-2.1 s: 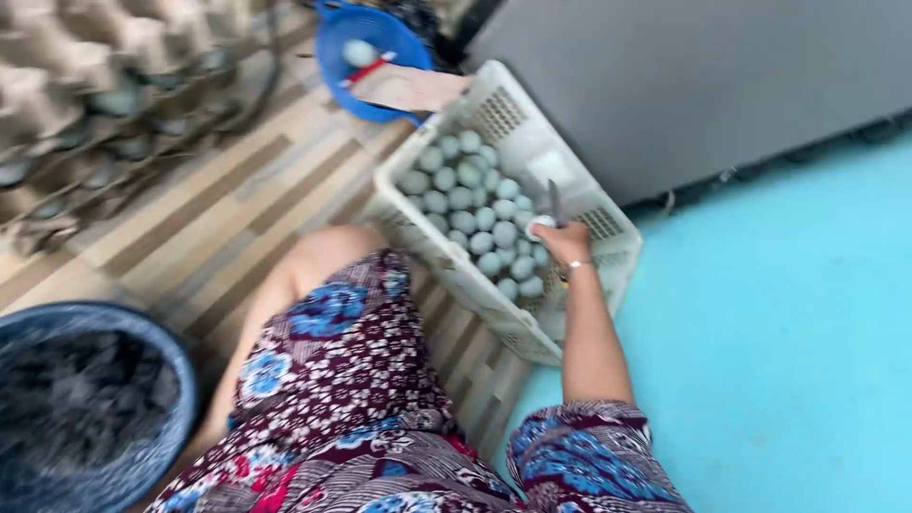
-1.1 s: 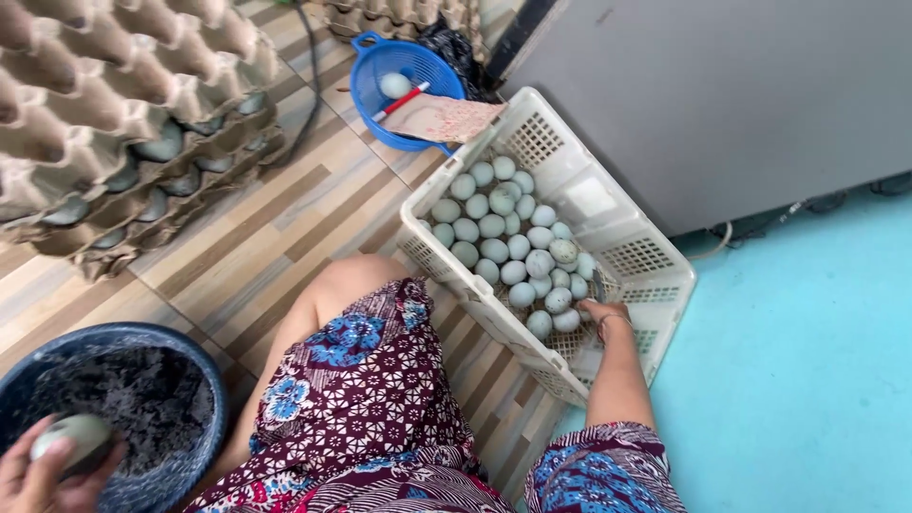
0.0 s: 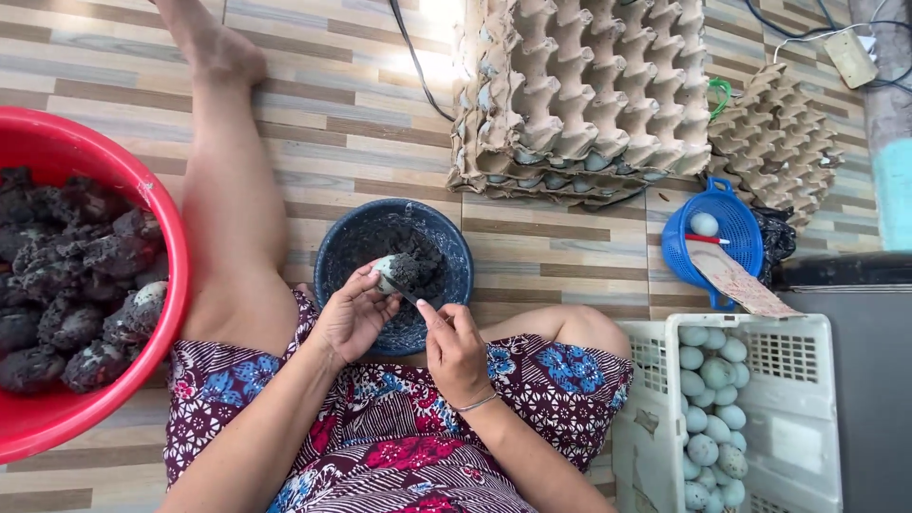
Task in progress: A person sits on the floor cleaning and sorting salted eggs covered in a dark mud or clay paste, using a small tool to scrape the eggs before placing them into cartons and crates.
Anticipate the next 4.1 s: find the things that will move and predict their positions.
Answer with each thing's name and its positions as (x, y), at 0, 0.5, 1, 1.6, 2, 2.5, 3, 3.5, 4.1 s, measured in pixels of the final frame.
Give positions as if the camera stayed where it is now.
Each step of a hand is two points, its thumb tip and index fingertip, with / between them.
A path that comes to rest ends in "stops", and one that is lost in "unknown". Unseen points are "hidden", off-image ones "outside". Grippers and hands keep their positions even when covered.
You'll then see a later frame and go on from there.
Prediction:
small knife with yellow handle: (406, 295) (424, 301) (426, 301) (424, 296) (424, 295) (417, 301) (412, 317) (430, 304) (419, 311)
pale blue duck egg: (395, 272) (394, 278) (396, 279) (394, 284) (393, 284) (396, 285) (399, 286) stops
left hand: (375, 274)/(379, 263) (375, 281)/(386, 264) (373, 285)/(391, 259) (368, 287)/(394, 261) (369, 287)/(394, 266) (378, 291)/(389, 268) (378, 295)/(399, 261) (380, 300)/(403, 265) (389, 309)/(396, 258)
right hand: (433, 322)/(416, 300) (441, 323)/(427, 300) (436, 327)/(427, 303) (439, 328)/(429, 304) (438, 330)/(431, 307) (441, 331)/(428, 310) (441, 337)/(423, 320) (453, 328)/(437, 310) (450, 332)/(433, 315)

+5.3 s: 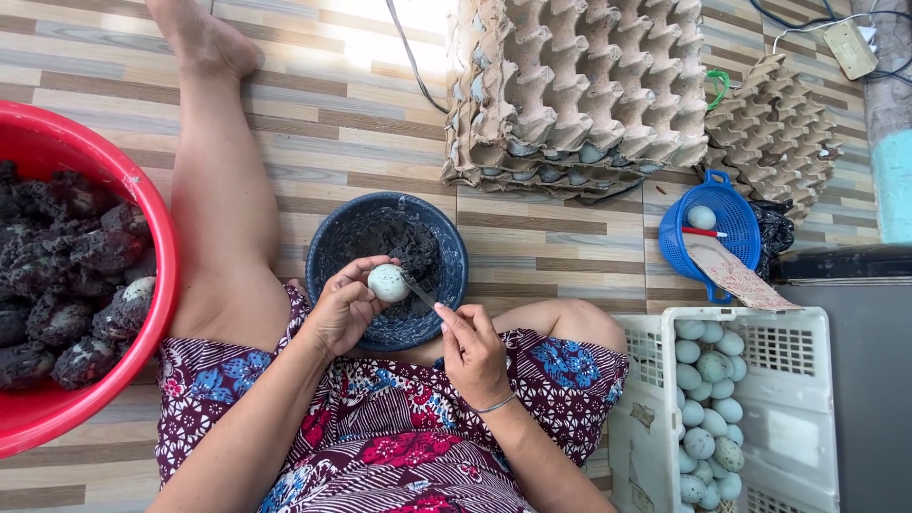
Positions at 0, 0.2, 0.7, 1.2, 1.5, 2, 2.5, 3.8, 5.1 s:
small knife with yellow handle: (422, 294) (408, 309) (408, 297) (410, 304) (397, 316) (391, 317) (405, 305) (414, 296) (404, 313)
pale blue duck egg: (388, 282) (382, 287) (374, 308) (367, 294) (374, 294) (378, 291) stops
left hand: (369, 297)/(383, 252) (360, 288)/(391, 250) (372, 306)/(383, 236) (362, 284)/(383, 238) (358, 257)/(393, 257) (340, 247)/(394, 252) (334, 246)/(394, 249) (394, 323)/(394, 242) (394, 327)/(392, 251)
right hand: (446, 323)/(432, 304) (437, 330)/(420, 314) (432, 321)/(417, 303) (434, 324)/(417, 308) (427, 334)/(405, 319) (424, 332)/(404, 320) (429, 326)/(413, 309) (438, 316)/(422, 301) (435, 327)/(415, 313)

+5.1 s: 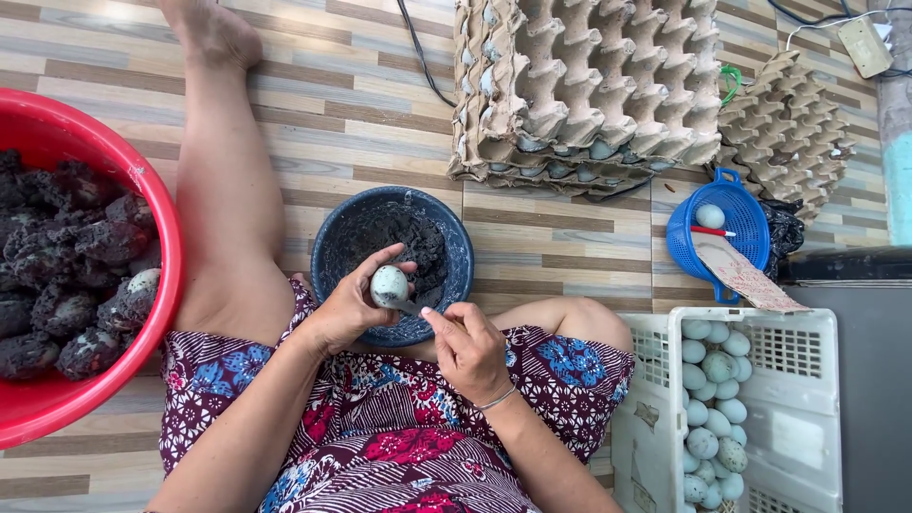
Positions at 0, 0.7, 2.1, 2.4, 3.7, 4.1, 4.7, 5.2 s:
small knife with yellow handle: (409, 308) (426, 284) (423, 281) (612, 331) hidden hidden (796, 402) (379, 302)
pale blue duck egg: (389, 286) (398, 304) (407, 307) (577, 336) hidden hidden hidden hidden
pale blue duck egg: hidden hidden hidden hidden outside outside (418, 181) (378, 261)
left hand: (399, 322)/(398, 245) (392, 341)/(406, 251) (406, 338)/(418, 278) (390, 306)/(409, 256) (581, 7)/outside outside (394, 154)/(432, 166) (352, 242)/(381, 235)
right hand: (440, 322)/(421, 308) (442, 298)/(436, 295) (406, 332)/(417, 309) (576, 371)/(586, 334) unknown

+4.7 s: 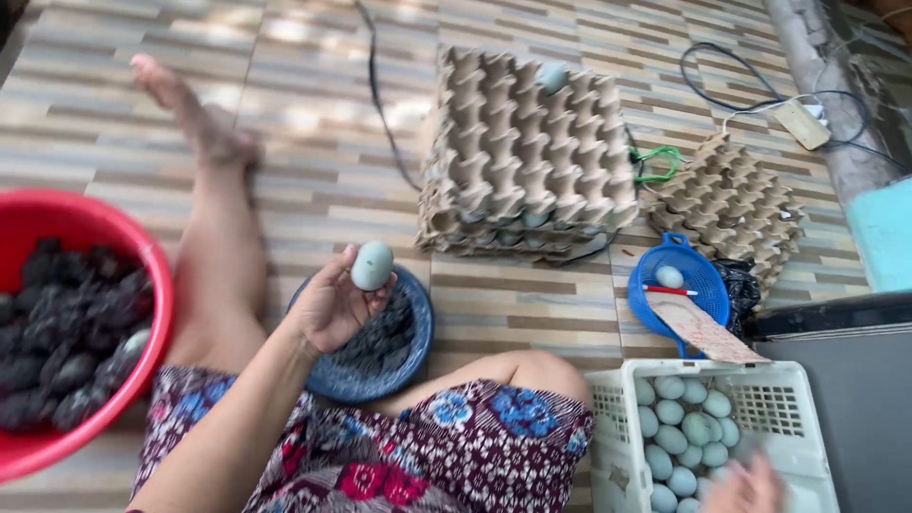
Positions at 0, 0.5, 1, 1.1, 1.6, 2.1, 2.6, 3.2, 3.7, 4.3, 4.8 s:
small knife with yellow handle: (747, 453) (340, 367) (374, 348) (361, 360) (375, 354) (365, 366) (383, 360) (362, 374) (381, 360) (375, 366) (373, 362)
pale blue duck egg: (372, 265) (347, 337) (348, 348) (350, 343) (353, 350) stops
left hand: (351, 246)/(384, 254) (324, 321)/(350, 314) (327, 330)/(351, 326) (328, 328)/(350, 327) (337, 334)/(357, 337) (337, 338)/(360, 344) (337, 340)/(361, 344) (336, 342)/(358, 341) stops
right hand: (694, 448)/(716, 422) (372, 386)/(350, 372) (394, 370)/(377, 352) (387, 380)/(368, 364) (394, 376)/(379, 357) (386, 387)/(373, 367) (395, 385)/(386, 364) (388, 393)/(370, 377) (398, 383)/(385, 365) stops

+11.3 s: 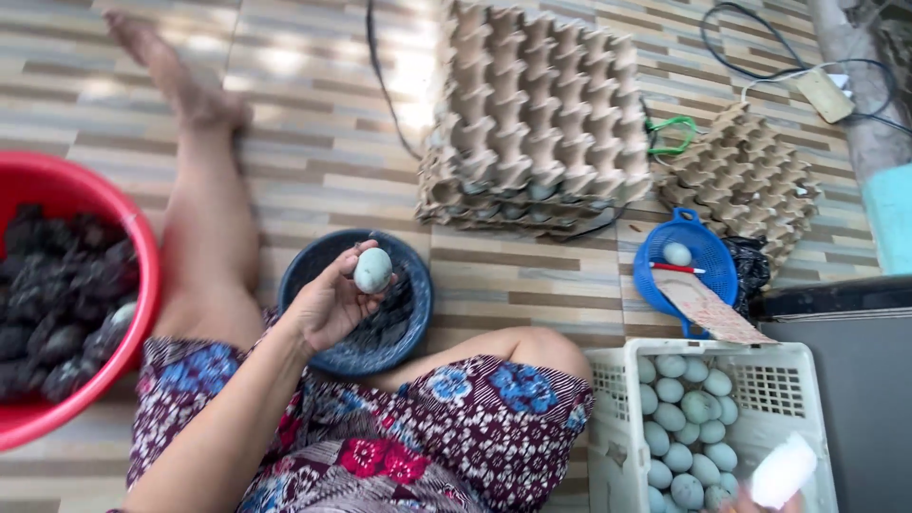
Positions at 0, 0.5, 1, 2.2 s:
small knife with yellow handle: (781, 473) (356, 329) (372, 318) (373, 326)
pale blue duck egg: (372, 269) (355, 304) (354, 307) (350, 310)
left hand: (356, 251)/(377, 239) (343, 294)/(346, 298) (345, 296)/(338, 303) (344, 299)/(331, 302)
right hand: (710, 459)/(742, 431) (391, 354)/(364, 336) (402, 347)/(377, 324) (403, 354)/(379, 328)

